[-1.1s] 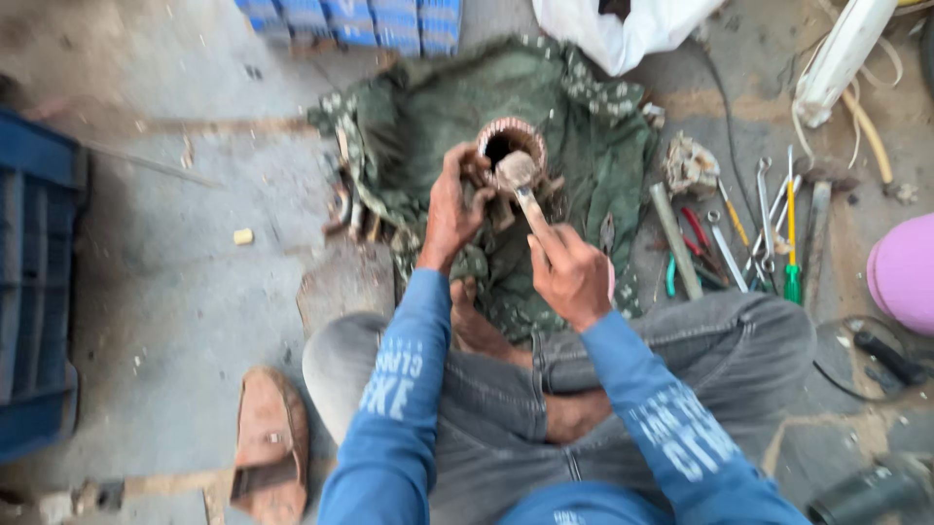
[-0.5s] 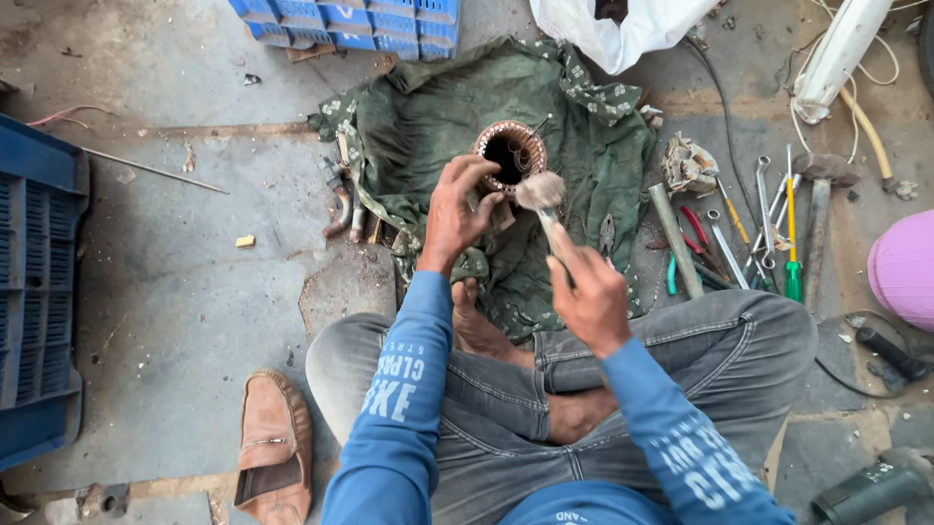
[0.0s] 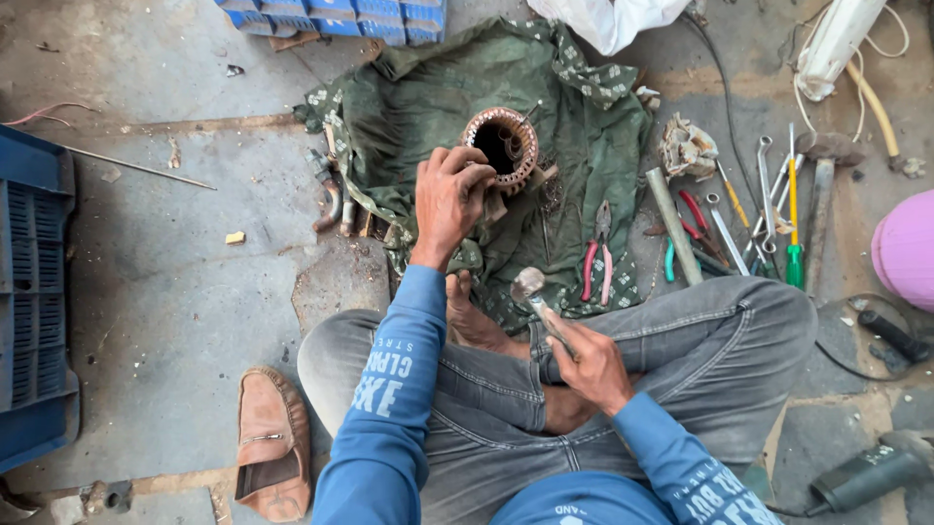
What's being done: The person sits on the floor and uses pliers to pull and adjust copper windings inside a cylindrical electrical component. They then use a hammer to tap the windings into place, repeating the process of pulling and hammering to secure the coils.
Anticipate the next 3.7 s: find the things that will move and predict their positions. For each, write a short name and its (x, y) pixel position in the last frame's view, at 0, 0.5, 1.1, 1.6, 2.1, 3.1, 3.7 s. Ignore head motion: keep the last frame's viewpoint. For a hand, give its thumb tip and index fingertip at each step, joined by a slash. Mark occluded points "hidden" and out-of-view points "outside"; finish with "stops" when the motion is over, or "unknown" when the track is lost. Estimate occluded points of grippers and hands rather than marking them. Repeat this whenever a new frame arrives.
small wooden-handled hammer: (550, 318) (533, 323) (532, 323) (530, 322) (531, 322) (530, 190) (522, 193)
small metal punch: (473, 184) (459, 170) (453, 176) (455, 177) (458, 183) stops
left hand: (489, 179)/(490, 175) (469, 158)/(465, 145) (478, 162)/(474, 141) (481, 164)/(477, 144) (484, 171)/(481, 146) (483, 171)/(463, 156) (483, 173)/(462, 160)
right hand: (552, 338)/(547, 308) (541, 348)/(531, 318) (541, 348)/(529, 318) (540, 349)/(529, 316) (540, 347)/(530, 315) (529, 221)/(526, 179) (525, 224)/(517, 180)

